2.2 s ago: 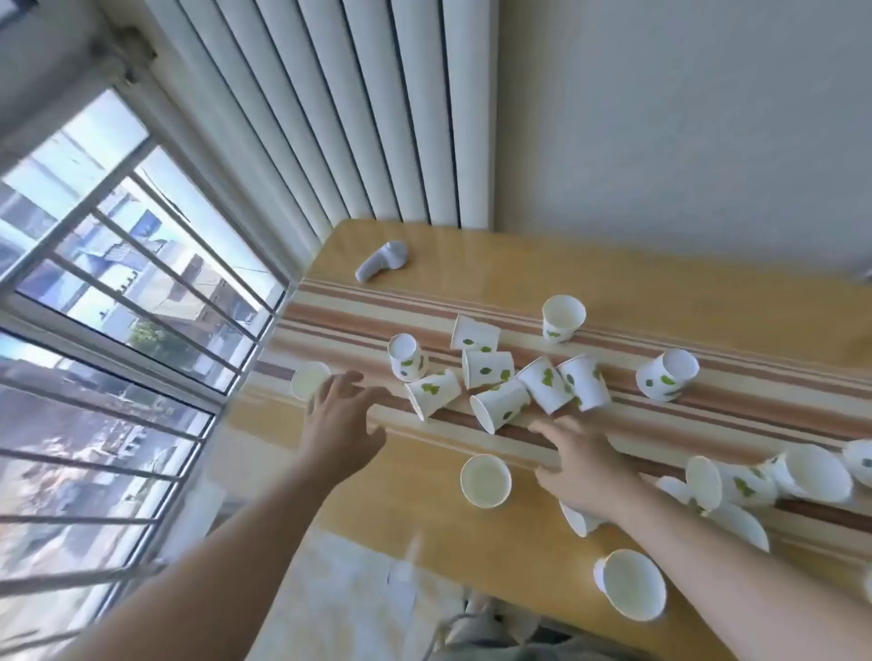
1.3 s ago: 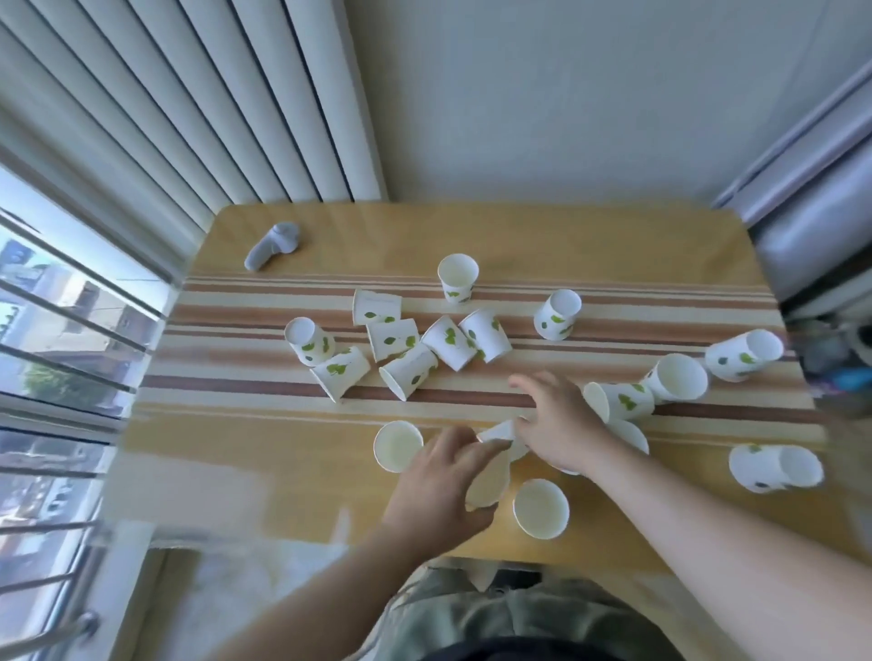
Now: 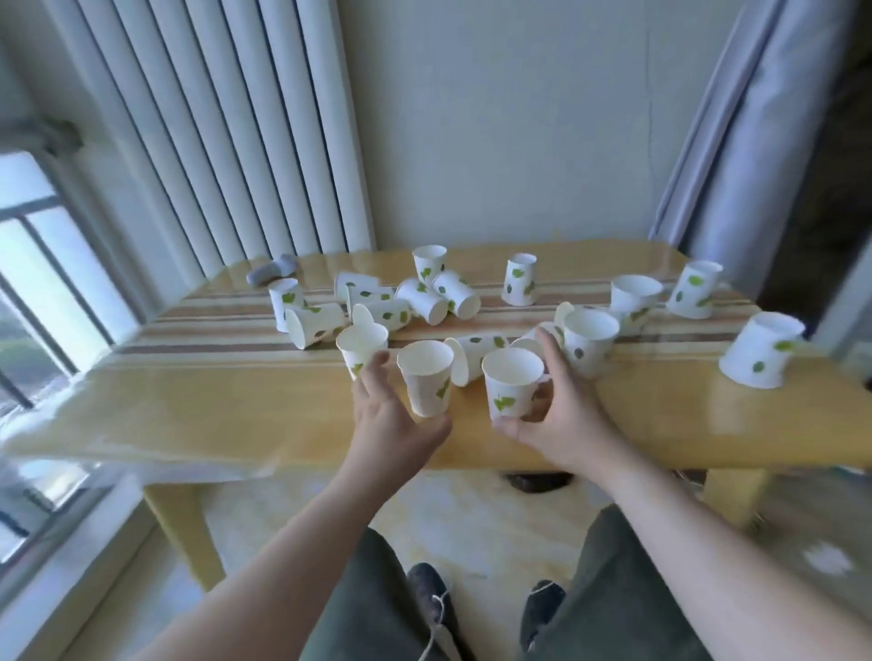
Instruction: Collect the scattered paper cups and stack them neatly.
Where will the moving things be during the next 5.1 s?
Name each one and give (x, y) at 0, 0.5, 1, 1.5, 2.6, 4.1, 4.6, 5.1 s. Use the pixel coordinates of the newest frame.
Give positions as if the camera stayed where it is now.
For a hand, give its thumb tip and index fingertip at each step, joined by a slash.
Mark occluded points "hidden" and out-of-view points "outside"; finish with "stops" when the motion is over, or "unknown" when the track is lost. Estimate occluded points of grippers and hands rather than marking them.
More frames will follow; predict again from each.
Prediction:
leaf-print paper cup: (426, 377) (432, 368) (431, 385) (431, 384) (446, 347) (436, 350) (486, 352) (480, 354)
leaf-print paper cup: (512, 386) (488, 304) (434, 353) (431, 359) hidden hidden hidden hidden
leaf-print paper cup: (476, 357) (476, 357) (476, 357) (464, 331) (445, 323) hidden hidden hidden
leaf-print paper cup: (362, 349) (362, 349) (362, 349) (362, 349) (362, 349) (436, 321) hidden hidden
leaf-print paper cup: (590, 341) (590, 341) (590, 341) (590, 341) (590, 341) (590, 341) (594, 336) (500, 303)
leaf-print paper cup: (535, 343) (535, 343) (535, 343) (535, 343) (535, 343) (535, 343) (535, 343) (512, 336)
left hand: (449, 417)/(393, 354) (455, 390)/(418, 359) (452, 388)/(415, 372) (451, 393)/(417, 365) (386, 387)/(390, 375) (456, 355)/(437, 335) (504, 368)/(480, 344) (498, 366)/(480, 340)
right hand: (486, 426)/(534, 322) (465, 317)/(523, 239) (440, 374)/(469, 266) (473, 352)/(456, 302) (436, 365)/(450, 328) (473, 371)/(466, 332) (564, 339)/(619, 295) (474, 314)/(512, 267)

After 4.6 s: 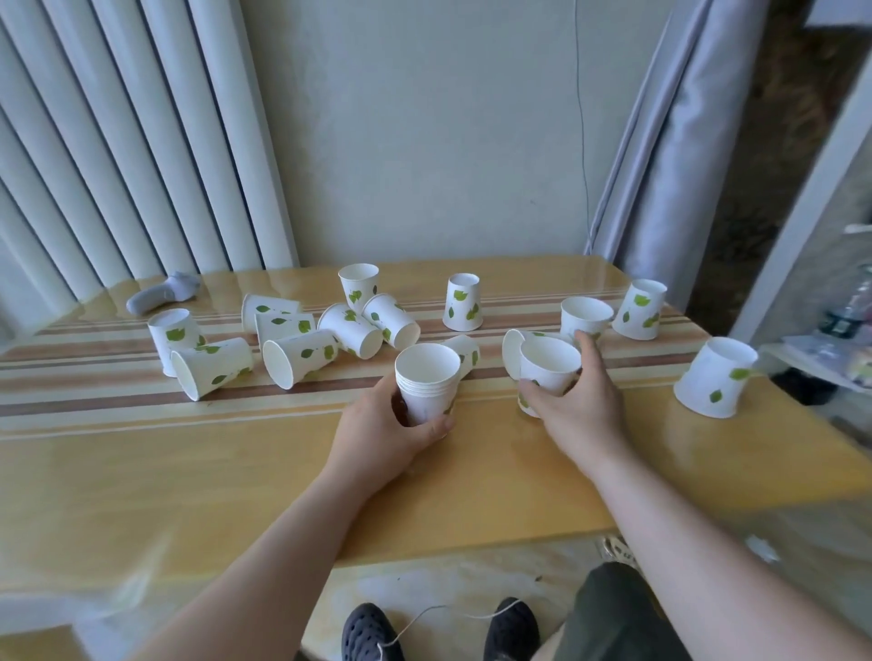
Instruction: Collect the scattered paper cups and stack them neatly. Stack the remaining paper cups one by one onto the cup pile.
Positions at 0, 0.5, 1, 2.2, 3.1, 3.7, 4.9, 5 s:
leaf-print paper cup: (428, 398) (421, 401) (381, 366) (367, 367) (368, 365) (367, 365) (401, 351) (400, 351)
leaf-print paper cup: (548, 372) (442, 341) (384, 337) hidden hidden hidden hidden hidden
leaf-print paper cup: (462, 354) (439, 357) (425, 358) (365, 326) hidden hidden hidden hidden
leaf-print paper cup: (519, 352) (519, 352) (519, 352) (519, 352) (429, 292) (376, 328) hidden hidden
leaf-print paper cup: (300, 357) (300, 357) (300, 357) (300, 357) (300, 357) (300, 357) (309, 302) (327, 283)
left hand: (451, 419)/(421, 389) (443, 418)/(420, 386) (396, 394)/(378, 362) (382, 393)/(365, 346) (384, 393)/(367, 351) (386, 392)/(366, 370) (303, 306)/(269, 298) (317, 283)/(303, 280)
right hand: (517, 381)/(573, 326) (411, 361)/(455, 298) (471, 370)/(422, 333) (455, 312)/(482, 269) (423, 300)/(434, 279) (368, 362)/(399, 310) (391, 381)/(396, 343) (393, 381)/(396, 340)

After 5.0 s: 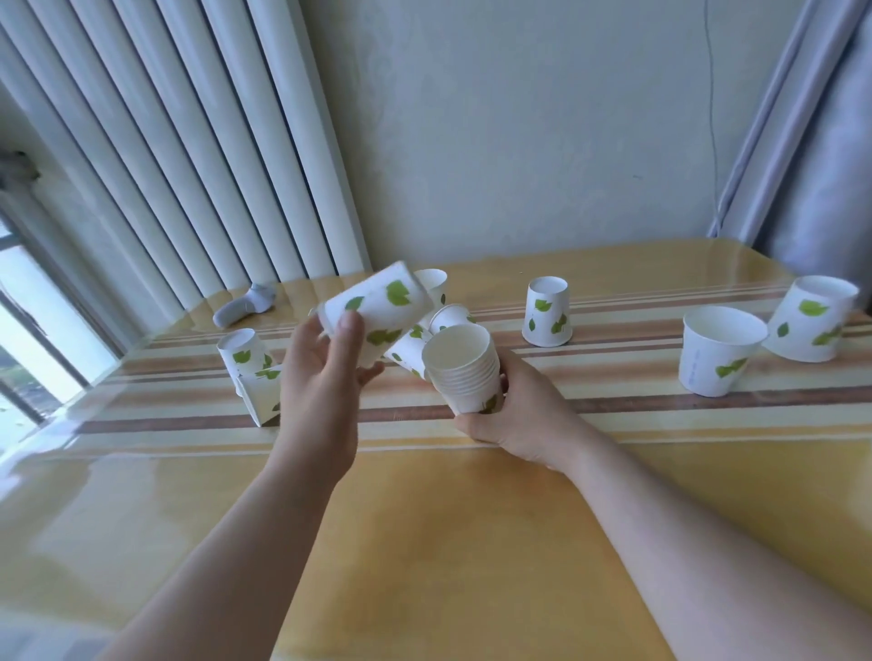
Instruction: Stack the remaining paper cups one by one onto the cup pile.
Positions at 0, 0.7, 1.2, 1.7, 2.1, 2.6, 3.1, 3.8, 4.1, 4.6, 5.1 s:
leaf-print paper cup: (375, 311) (423, 339) (447, 341) hidden hidden hidden hidden hidden hidden hidden hidden
leaf-print paper cup: (262, 395) (262, 395) (277, 387) (318, 355) (418, 329) (441, 339) hidden hidden hidden hidden hidden
leaf-print paper cup: (243, 356) (243, 356) (243, 356) (243, 356) (243, 356) (243, 356) (265, 360) (339, 315) (402, 308) (435, 329) hidden
left hand: (359, 316)/(351, 306) (435, 346)/(406, 280) (285, 395)/(252, 395) (296, 349)/(292, 346) (438, 344)/(426, 286) (328, 373)/(308, 346) (279, 354)/(235, 325) (351, 344)/(362, 325) (440, 344)/(424, 315) (329, 319)/(340, 321) (323, 361)/(321, 373)

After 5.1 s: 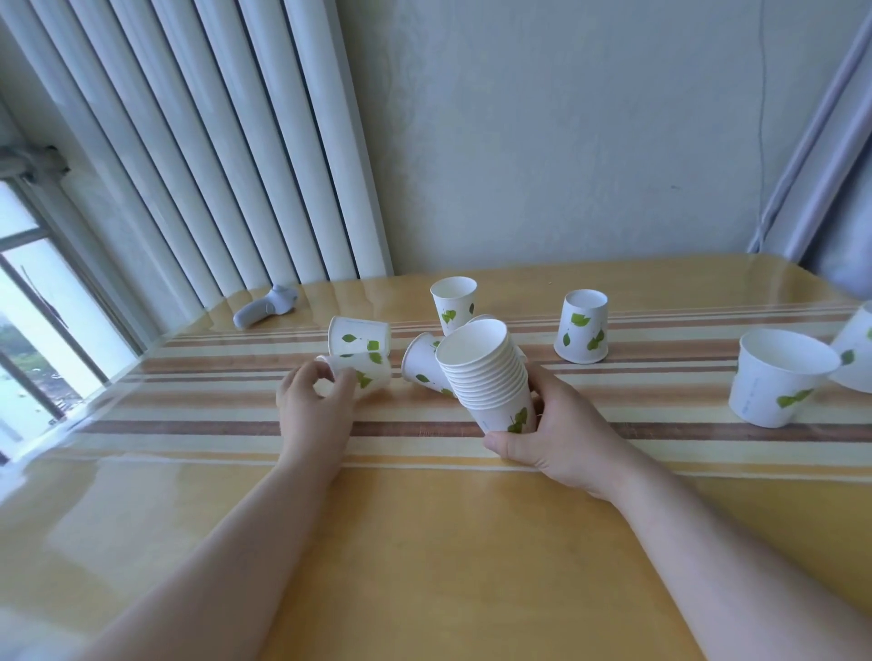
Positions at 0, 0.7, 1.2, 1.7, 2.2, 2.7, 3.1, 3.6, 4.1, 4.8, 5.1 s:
leaf-print paper cup: (493, 393) (493, 394) (493, 391) (494, 390) (494, 390) (492, 393) (488, 386) (489, 386) (492, 387) (493, 385) (453, 373)
leaf-print paper cup: (354, 373) (446, 328) (459, 322) (477, 337) hidden hidden hidden hidden hidden hidden hidden
leaf-print paper cup: (425, 363) (425, 363) (425, 363) (425, 363) (394, 359) (448, 322) (465, 333) hidden hidden hidden hidden
leaf-print paper cup: (358, 338) (358, 338) (358, 338) (358, 338) (358, 338) (358, 338) (358, 338) (381, 321) (448, 289) (483, 298) hidden
left hand: (349, 370)/(346, 383) (444, 320)/(419, 291) (417, 329)/(418, 295) (400, 339)/(384, 331) (365, 333)/(368, 340) (459, 319)/(402, 269) (343, 358)/(303, 339) (359, 324)/(371, 328) (447, 300)/(400, 271) (516, 433)/(509, 390) (476, 408)/(466, 368)
right hand: (486, 444)/(490, 383) (487, 444)/(487, 382) (485, 437)/(490, 379) (486, 440)/(494, 385) (486, 440)/(494, 383) (485, 442)/(488, 377) (485, 440)/(488, 377) (485, 442)/(490, 385) (485, 439)/(489, 385) (477, 441)/(491, 385) (478, 423)/(477, 397)

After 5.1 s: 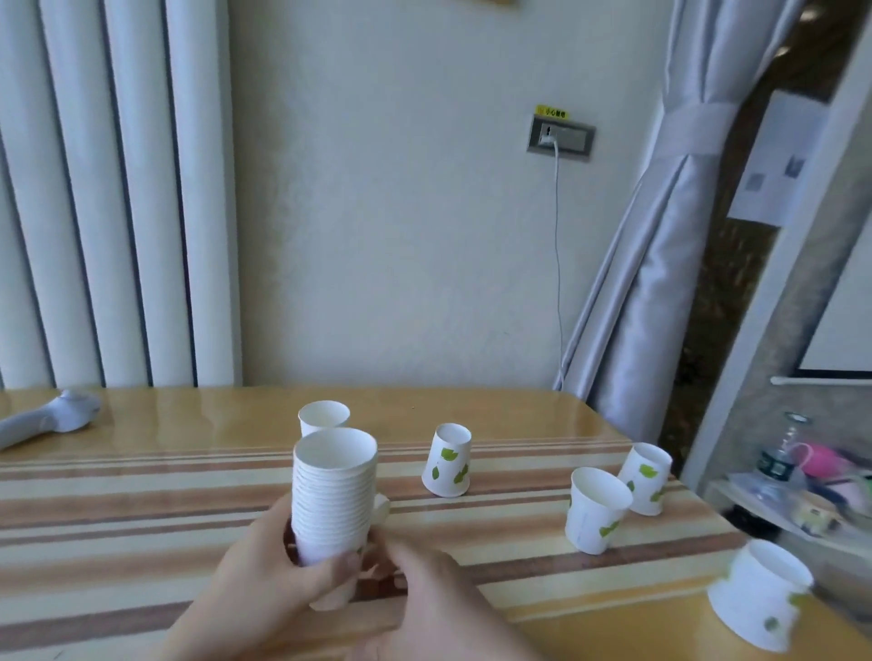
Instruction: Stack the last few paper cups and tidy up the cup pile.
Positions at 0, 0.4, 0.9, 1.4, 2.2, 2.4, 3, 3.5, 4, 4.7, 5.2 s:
leaf-print paper cup: (332, 525) (270, 482) (290, 479) (328, 505) (253, 461) (257, 460) (303, 477) (342, 502) (339, 486) (334, 484) (350, 497)
leaf-print paper cup: (377, 508) (377, 508) (395, 481) (403, 459) (267, 405) hidden hidden hidden hidden hidden hidden
leaf-print paper cup: (323, 417) (323, 417) (323, 417) (323, 417) (323, 417) (326, 431) (431, 448) (421, 451) (382, 443) hidden hidden
leaf-print paper cup: (448, 459) (448, 459) (448, 459) (448, 459) (448, 459) (448, 459) (448, 459) (448, 459) (448, 459) (468, 483) (462, 441)
left hand: (362, 570)/(345, 515) (289, 537)/(276, 504) (298, 537)/(284, 494) (327, 558)/(322, 478) (273, 506)/(246, 491) (272, 509)/(248, 487) (293, 535)/(281, 480) (348, 553)/(325, 478) (343, 542)/(318, 473) (343, 535)/(318, 504) (355, 557)/(332, 494)
right hand: (356, 585)/(354, 549) (378, 474)/(381, 432) (376, 479)/(416, 441) (369, 494)/(429, 421) (310, 464)/(362, 402) (296, 434)/(362, 387) (432, 437)/(464, 421) (404, 473)/(452, 421) (455, 452)/(469, 415) (457, 508)/(471, 465) (462, 443)/(465, 421)

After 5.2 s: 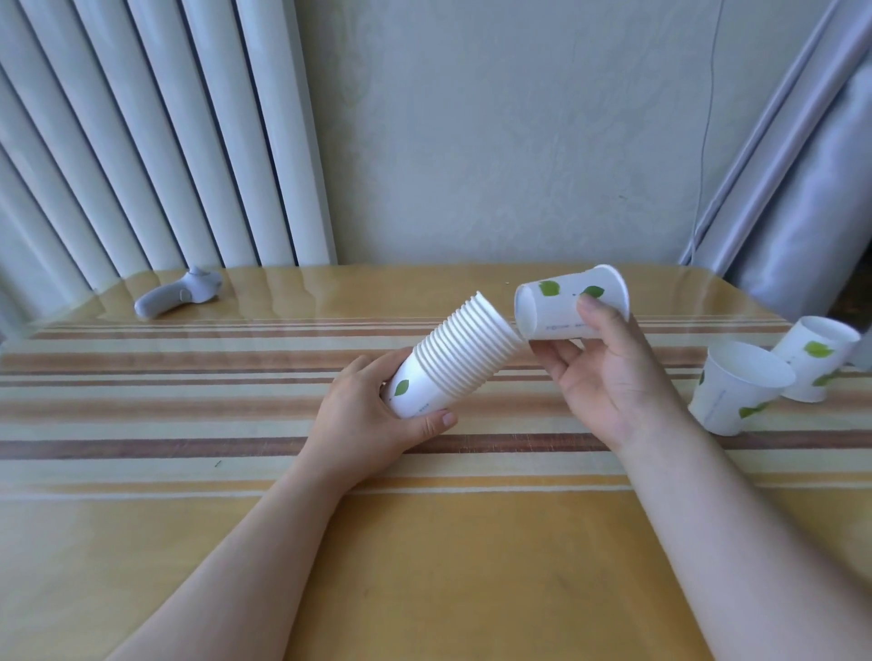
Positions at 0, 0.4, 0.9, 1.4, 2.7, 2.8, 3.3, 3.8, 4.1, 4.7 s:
leaf-print paper cup: (444, 361) (453, 366) (446, 355) (613, 371) (626, 380) (634, 379) (704, 416) (694, 406) (668, 396) (651, 384)
leaf-print paper cup: (571, 304) (548, 314) (486, 302) hidden hidden hidden hidden hidden hidden hidden
leaf-print paper cup: (737, 387) (737, 387) (737, 387) (737, 387) (739, 353) (735, 354) (789, 398) hidden hidden hidden
leaf-print paper cup: hidden hidden outside outside outside outside outside (847, 468) (855, 416) (784, 349)
left hand: (452, 416)/(426, 359) (454, 424)/(430, 353) (453, 422)/(427, 368) (645, 454)/(597, 390) (601, 421)/(599, 346) (610, 427)/(608, 350) (669, 475)/(670, 383) (666, 467)/(657, 383) (633, 444)/(627, 364) (636, 439)/(613, 357)
right hand: (571, 305)/(574, 283) (529, 334)/(561, 285) (623, 479)/(610, 441) (718, 423)/(750, 471) (705, 387)/(753, 332) (711, 389)/(755, 330) outside (827, 513)/outside (808, 413)/outside (745, 364)/(776, 324)

